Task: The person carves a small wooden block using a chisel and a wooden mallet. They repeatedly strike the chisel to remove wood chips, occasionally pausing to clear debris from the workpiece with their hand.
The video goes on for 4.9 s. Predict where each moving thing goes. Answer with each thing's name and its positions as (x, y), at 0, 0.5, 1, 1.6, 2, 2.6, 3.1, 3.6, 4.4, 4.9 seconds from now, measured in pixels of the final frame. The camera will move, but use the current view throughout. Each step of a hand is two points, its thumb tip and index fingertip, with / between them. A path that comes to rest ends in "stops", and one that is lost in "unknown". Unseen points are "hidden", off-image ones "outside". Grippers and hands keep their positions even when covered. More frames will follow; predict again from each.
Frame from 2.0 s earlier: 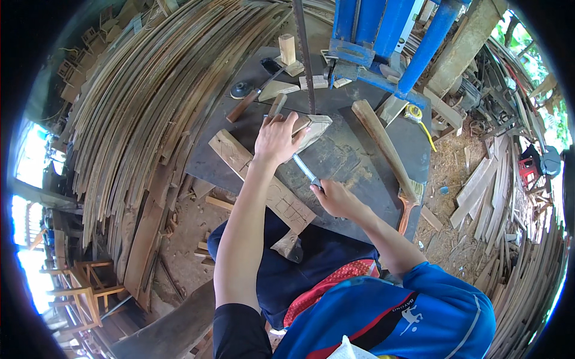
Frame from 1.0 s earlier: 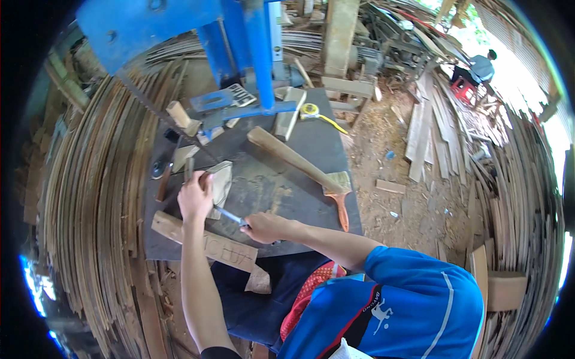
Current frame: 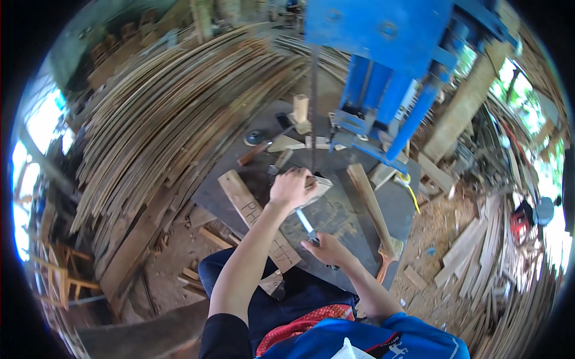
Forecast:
small wooden block with drawn pattern: (316, 188) (322, 190) (320, 193) (320, 202) (318, 204) (318, 200) (322, 198) (323, 199) (321, 203) (332, 190)
narrow hand saw with dark handle: (308, 227) (312, 227) (299, 218) (297, 213) (296, 214) (301, 223) (303, 230) (300, 219) (316, 225) (310, 219)
left hand: (315, 183)/(307, 177) (324, 189)/(316, 181) (317, 186)/(311, 179) (320, 190)/(316, 180) (321, 190)/(315, 180) (320, 188)/(314, 178) (318, 192)/(313, 182) (318, 190)/(312, 180) (330, 207)/(320, 197) (330, 194)/(319, 188)
right hand: (304, 242)/(316, 246) (308, 240)/(318, 244) (300, 225)/(305, 233) (296, 220)/(301, 229) (295, 220)/(300, 229) (303, 233)/(309, 240) (304, 237)/(311, 244) (298, 227)/(304, 233) (314, 230)/(321, 236) (311, 223)/(318, 231)

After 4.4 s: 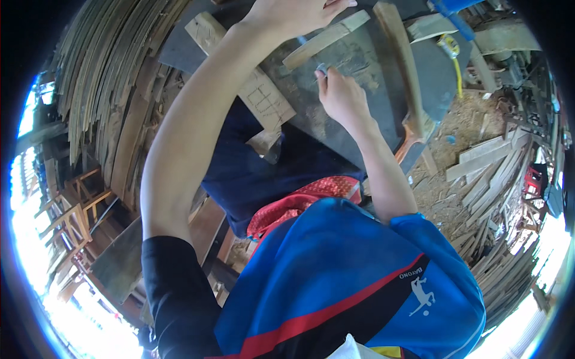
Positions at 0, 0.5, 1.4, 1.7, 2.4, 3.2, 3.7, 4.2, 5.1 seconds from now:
small wooden block with drawn pattern: (328, 38) (347, 25) (348, 25) (348, 23) (335, 35) (344, 33) stops
narrow hand saw with dark handle: (321, 68) (313, 60) (323, 71) (317, 55) (312, 61) (315, 67) (316, 69) (310, 58) (307, 60)
left hand: (341, 44)/(326, 29) (344, 29)/(328, 20) (343, 28)/(333, 19) (342, 22)/(332, 9) (337, 21)/(324, 5) (336, 27)/(325, 5) (351, 29)/(355, 14) (356, 31)/(361, 16) (349, 30)/(344, 15)
right hand: (317, 74)/(328, 83) (314, 65)/(324, 76) (320, 79)/(328, 89) (312, 61)/(322, 73) (313, 72)/(319, 83) (316, 81)/(322, 93) (315, 83)/(323, 95) (309, 64)/(315, 76) (305, 65)/(310, 78)

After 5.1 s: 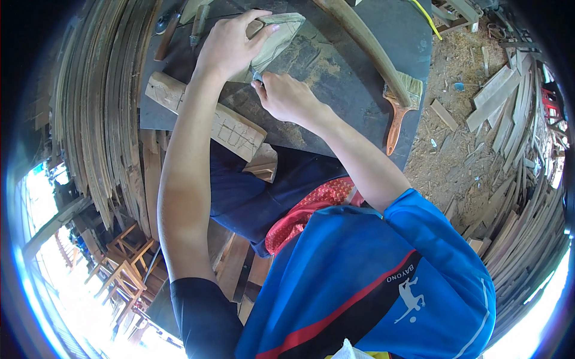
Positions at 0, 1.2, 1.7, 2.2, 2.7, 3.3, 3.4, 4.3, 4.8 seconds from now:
small wooden block with drawn pattern: (278, 37) (284, 25) (250, 46) (254, 45) (252, 44) (298, 61) (299, 60) (300, 67) (300, 67)
narrow hand saw with dark handle: (257, 77) (277, 73) (271, 75) (270, 65) (301, 75) (328, 112) (324, 111) outside (300, 18)
left hand: (275, 30)/(266, 16) (288, 25)/(275, 15) (241, 54)/(221, 36) (238, 63)/(218, 56) (229, 48)/(213, 55) (265, 56)/(248, 59) (266, 56)/(251, 62) (207, 51)/(205, 53) (213, 29)/(196, 27)
right hand: (256, 84)/(270, 92) (267, 87)/(284, 89) (276, 91)/(288, 83) (276, 81)/(289, 82) (326, 102)/(348, 105) (360, 158)/(387, 153) (354, 163)/(381, 153) (354, 3)/(382, 10) (351, 25)/(361, 8)

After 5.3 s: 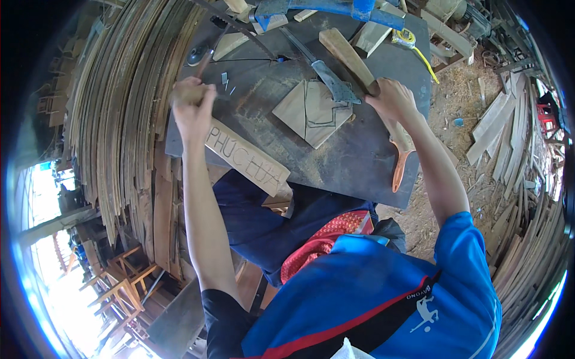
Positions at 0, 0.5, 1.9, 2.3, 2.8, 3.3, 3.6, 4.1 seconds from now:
wooden-handled chisel: (189, 93) (249, 113) (284, 90) (279, 92) (289, 88) (295, 92) (298, 92) (300, 97)
long wooden club mallet: (367, 81) (388, 110) (393, 129) (389, 125) (386, 110) (350, 99) (346, 94) (334, 98)
left hand: (211, 81)/(197, 80) (262, 87)/(262, 101) (305, 78)/(302, 91) (297, 77)/(295, 93) (312, 80)/(311, 90) (324, 79)/(316, 96) stops
right hand: (366, 96)/(380, 91) (390, 132)/(398, 129) (396, 156)/(403, 146) (393, 156)/(400, 144) (397, 161)/(404, 144) (391, 157)/(413, 138) (389, 151)/(414, 135) (377, 151)/(408, 139)

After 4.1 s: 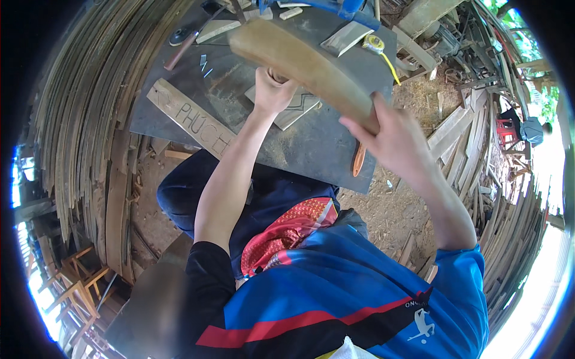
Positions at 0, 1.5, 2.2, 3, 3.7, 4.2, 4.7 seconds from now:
wooden-handled chisel: (279, 76) (254, 81) (292, 144) (214, 130) (176, 131) (171, 132) (207, 110)
long wooden club mallet: (314, 74) (369, 93) (328, 131) (334, 130) (342, 130) (347, 125) (333, 124)
left hand: (304, 67)/(296, 79) (275, 67)/(272, 76) (309, 138)/(301, 136) (229, 106)/(227, 120) (180, 112)/(187, 126) (168, 119)/(177, 127) (202, 88)/(204, 105)
right hand: (348, 122)/(376, 114) (372, 134)/(381, 133) (334, 153)/(345, 159) (338, 152)/(345, 156) (346, 152)/(352, 158) (347, 152)/(354, 151) (334, 146)/(343, 147)

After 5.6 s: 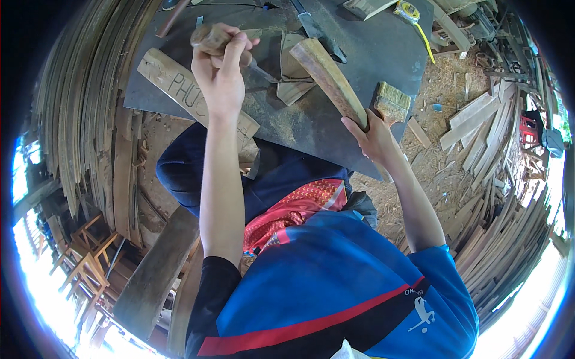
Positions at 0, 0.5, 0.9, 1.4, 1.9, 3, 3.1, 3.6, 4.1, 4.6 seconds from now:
wooden-handled chisel: (230, 50) (250, 28) (247, 34) (268, 25) (281, 21) (286, 32) (285, 33) (292, 31) (293, 40) (292, 40)
long wooden club mallet: (340, 92) (338, 92) (338, 92) (339, 93) (337, 90) (455, 51) (444, 45) (440, 21) (335, 27) (338, 30)
left hand: (237, 26)/(240, 33) (274, 6)/(265, 24) (273, 11)/(273, 29) (300, 9)/(285, 37) (311, 14)/(290, 39) (315, 41)/(304, 50) (315, 43)/(305, 51) (318, 46)/(310, 50) (322, 47)/(315, 50) (325, 41)/(313, 51)
right hand: (344, 121)/(357, 123) (344, 120)/(357, 124) (343, 121)/(358, 125) (343, 120)/(358, 126) (342, 120)/(359, 125) (427, 117)/(448, 86) (408, 109)/(436, 86) (422, 99)/(454, 75) (390, 102)/(426, 79) (390, 106)/(425, 76)

